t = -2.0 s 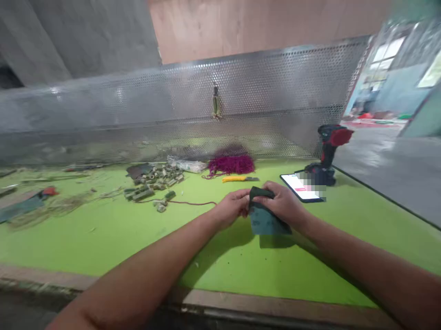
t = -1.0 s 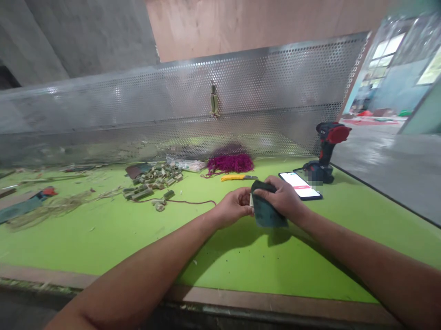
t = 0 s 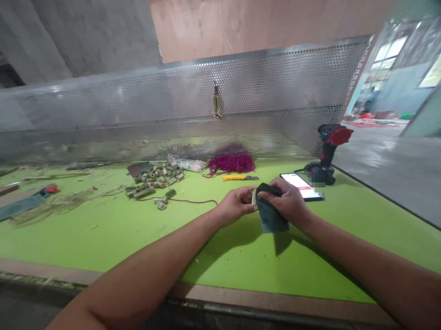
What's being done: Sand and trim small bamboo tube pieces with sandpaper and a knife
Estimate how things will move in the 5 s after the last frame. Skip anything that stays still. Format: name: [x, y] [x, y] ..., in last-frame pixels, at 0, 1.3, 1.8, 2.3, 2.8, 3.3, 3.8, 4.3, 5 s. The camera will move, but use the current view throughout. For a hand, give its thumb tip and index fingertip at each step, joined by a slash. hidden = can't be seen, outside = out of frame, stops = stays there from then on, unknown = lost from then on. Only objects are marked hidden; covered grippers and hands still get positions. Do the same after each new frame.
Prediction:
teal and brown sandpaper sheet: [270, 209] [276, 198] [273, 202] [271, 206] [270, 207] [268, 217] [274, 214] [273, 211] [272, 205]
left hand: [265, 210]/[265, 194] [261, 209]/[259, 188] [259, 205]/[259, 187] [259, 204]/[263, 197] [253, 199]/[262, 188] [254, 209]/[259, 187] [252, 211]/[252, 198] [259, 216]/[261, 203] [261, 216]/[261, 203]
right hand: [259, 191]/[269, 195] [266, 182]/[276, 187] [264, 186]/[274, 190] [261, 189]/[270, 193] [260, 191]/[265, 191] [255, 201]/[259, 202] [259, 195]/[265, 198] [261, 192]/[268, 194] [261, 189]/[268, 192]

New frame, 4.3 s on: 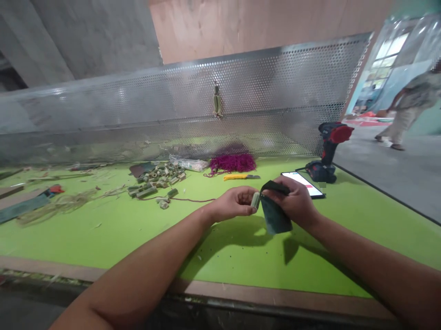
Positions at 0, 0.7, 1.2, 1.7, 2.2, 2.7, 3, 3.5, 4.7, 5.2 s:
teal and brown sandpaper sheet: [275, 209] [273, 203] [274, 213] [270, 216] [271, 215] [269, 217] [278, 198] [273, 204] [274, 210] [270, 214]
right hand: [263, 190]/[269, 192] [263, 188]/[270, 190] [259, 196]/[265, 200] [257, 199]/[265, 202] [258, 198]/[266, 201] [255, 200]/[263, 203] [267, 183]/[275, 187] [262, 189]/[268, 193] [260, 193]/[267, 196] [258, 196]/[265, 198]

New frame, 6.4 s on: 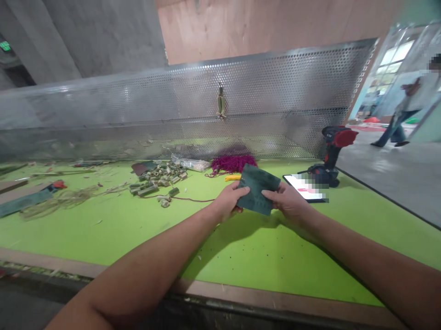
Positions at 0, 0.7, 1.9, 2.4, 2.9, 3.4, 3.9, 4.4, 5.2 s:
teal and brown sandpaper sheet: [258, 190] [257, 198] [267, 200] [262, 183] [271, 183] [260, 191] [263, 186] [262, 192] [263, 187]
small bamboo tube piece: hidden hidden hidden hidden [252, 193] [255, 199] [257, 204] stops
left hand: [251, 189]/[248, 188] [251, 190]/[249, 188] [260, 200]/[251, 206] [253, 188]/[247, 197] [258, 205]/[258, 183] [264, 209]/[260, 202] [264, 214]/[258, 210] stops
right hand: [262, 192]/[259, 184] [273, 199]/[262, 191] [265, 186]/[267, 184] [266, 185]/[263, 181] [267, 184]/[269, 185] [255, 196]/[256, 194] [256, 194]/[263, 193] stops

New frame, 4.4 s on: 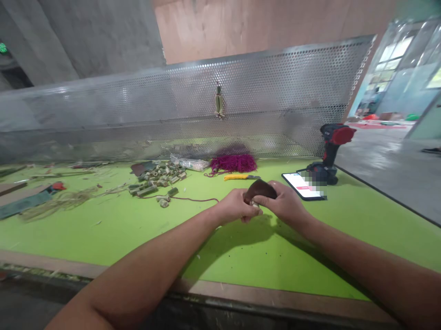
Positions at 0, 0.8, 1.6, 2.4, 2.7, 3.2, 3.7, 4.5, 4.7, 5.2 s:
teal and brown sandpaper sheet: [260, 191] [261, 186] [261, 184] [262, 183] [263, 183] [263, 184] [265, 184] [264, 182] [261, 185] [257, 190]
small bamboo tube piece: [256, 205] [256, 203] [256, 202] [257, 200] [257, 200] [256, 199] [254, 196] [257, 198] stops
left hand: [261, 214]/[256, 209] [261, 213]/[255, 210] [267, 211]/[263, 210] [267, 209]/[264, 209] [267, 209]/[264, 204] [264, 207]/[261, 196] [264, 205]/[260, 181] [263, 209]/[257, 195] stops

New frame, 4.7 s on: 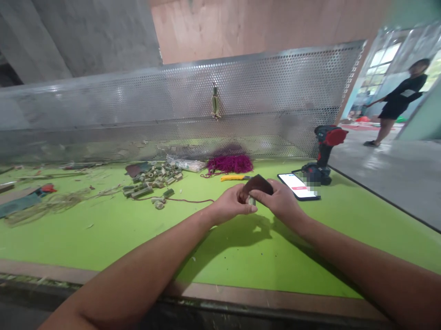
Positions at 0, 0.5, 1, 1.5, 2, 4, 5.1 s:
teal and brown sandpaper sheet: [257, 186] [254, 191] [257, 185] [256, 187] [255, 191] [244, 193] [244, 194]
black smartphone: [298, 186] [298, 186] [298, 186] [298, 186] [298, 186] [290, 178] [267, 150]
left hand: [260, 211]/[254, 198] [259, 211]/[255, 198] [260, 211]/[255, 200] [262, 212]/[257, 200] [261, 211]/[256, 199] [242, 186]/[239, 188] [242, 188]/[238, 192]
right hand: [251, 192]/[258, 193] [248, 194]/[252, 193] [250, 192]/[254, 192] [250, 193]/[254, 192] [250, 193]/[257, 194] [269, 162]/[275, 156] [266, 140]/[280, 136]

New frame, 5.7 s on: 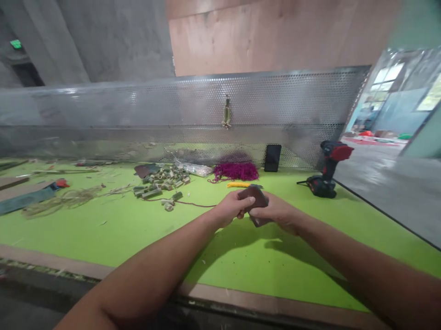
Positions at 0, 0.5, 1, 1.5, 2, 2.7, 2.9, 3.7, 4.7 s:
teal and brown sandpaper sheet: [256, 204] [274, 200] [268, 199] [264, 203] [264, 203] [268, 199] stops
small bamboo tube piece: hidden [255, 207] [261, 211] [261, 216] [262, 216] [262, 210] stops
left hand: [258, 198]/[253, 202] [259, 216]/[261, 205] [269, 222]/[263, 215] [269, 221]/[264, 214] [271, 220]/[265, 216] [271, 217]/[266, 213] [271, 217]/[266, 213] [272, 220]/[265, 215] [272, 221]/[263, 216]
right hand: [254, 207]/[248, 196] [266, 199]/[268, 201] [261, 203]/[259, 204] [260, 204]/[259, 204] [260, 203]/[262, 206] [261, 203]/[265, 207] [262, 202]/[263, 205] [260, 203]/[265, 209] [261, 204]/[266, 209]

